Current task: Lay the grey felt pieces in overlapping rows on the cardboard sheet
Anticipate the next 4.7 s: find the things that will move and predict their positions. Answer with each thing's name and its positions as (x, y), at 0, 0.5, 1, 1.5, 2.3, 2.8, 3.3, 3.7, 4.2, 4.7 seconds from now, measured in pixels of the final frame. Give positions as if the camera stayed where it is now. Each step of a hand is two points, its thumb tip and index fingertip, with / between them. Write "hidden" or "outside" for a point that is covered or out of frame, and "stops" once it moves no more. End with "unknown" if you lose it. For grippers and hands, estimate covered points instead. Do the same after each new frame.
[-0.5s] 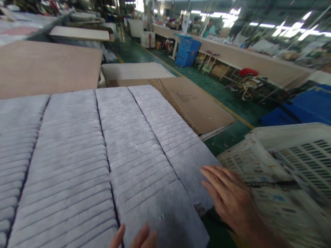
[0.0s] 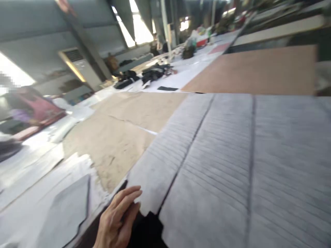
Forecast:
stack of grey felt pieces: (66, 212) (66, 212) (67, 220) (64, 222) outside outside (70, 240) (64, 242) outside (59, 247)
left hand: (136, 206)/(141, 196) (55, 205)/(50, 203) (59, 209)/(49, 207) (52, 212)/(53, 205) (47, 239)/(56, 226) (53, 236)/(62, 226) (53, 236)/(65, 219) (49, 231)/(57, 215) (48, 227)/(58, 216) (50, 227)/(62, 215)

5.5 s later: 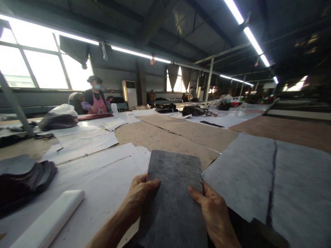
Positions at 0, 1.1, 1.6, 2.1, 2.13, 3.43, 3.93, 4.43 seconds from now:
stack of grey felt pieces: (173, 202) (144, 197) (144, 204) (147, 204) (147, 204) (147, 202) (148, 201) (145, 199)
left hand: (161, 181)/(164, 180) (132, 180)/(130, 177) (126, 183)/(126, 173) (127, 183)/(124, 186) (126, 183)/(124, 187) (126, 184)/(120, 177) stops
right hand: (189, 185)/(188, 178) (156, 176)/(158, 172) (158, 179)/(159, 169) (157, 175)/(161, 179) (158, 175)/(161, 179) (160, 171)/(165, 164) (154, 168)/(152, 162) (154, 176)/(154, 172)

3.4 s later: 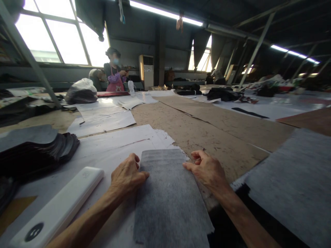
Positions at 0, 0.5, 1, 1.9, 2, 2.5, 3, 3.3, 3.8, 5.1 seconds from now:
stack of grey felt pieces: (170, 196) (171, 195) (169, 194) (170, 190) (169, 189) (168, 190) (168, 191) (168, 190) (170, 192) (166, 192)
left hand: (146, 172)/(139, 162) (145, 172)/(138, 162) (145, 172)/(139, 162) (155, 168)/(156, 162) (154, 168)/(156, 161) (155, 167)/(157, 161) (155, 168)/(158, 162) (155, 168)/(158, 163) (155, 167)/(158, 163) (151, 165)/(153, 159)
right hand: (185, 164)/(191, 156) (177, 158)/(175, 151) (182, 170)/(180, 165) (188, 170)/(184, 160) (188, 167)/(184, 159) (186, 166)/(183, 162) (189, 159)/(188, 159) (191, 156)/(191, 159) (190, 158)/(193, 168) (189, 174)/(183, 162)

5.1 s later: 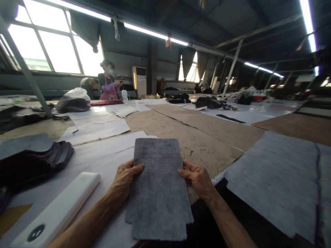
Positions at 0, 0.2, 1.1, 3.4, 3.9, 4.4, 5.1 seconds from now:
left hand: (145, 166)/(146, 160) (145, 167)/(147, 161) (137, 177)/(148, 163) unknown

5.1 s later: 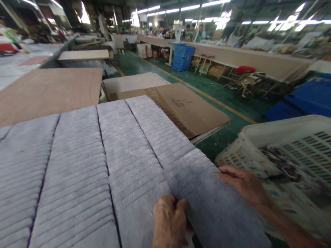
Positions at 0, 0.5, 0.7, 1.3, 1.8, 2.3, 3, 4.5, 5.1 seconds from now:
stack of grey felt pieces: (213, 203) (210, 198) (210, 198) (211, 199) (211, 196) (214, 200) (213, 200) (208, 199) (208, 197)
left hand: (182, 200)/(187, 214) (180, 193)/(185, 211) stops
right hand: (218, 174)/(216, 177) (214, 169)/(212, 173) (214, 170)/(212, 174) (215, 169)/(213, 174) (214, 169)/(213, 174) (212, 169)/(212, 173) (212, 170)/(212, 172) (209, 170)/(205, 159) (202, 173)/(199, 161)

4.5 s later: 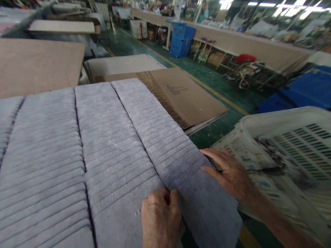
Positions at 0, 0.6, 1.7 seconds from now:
stack of grey felt pieces: (202, 196) (201, 194) (205, 202)
right hand: (204, 164)/(201, 151) (197, 167)/(193, 154) (216, 177)/(225, 184)

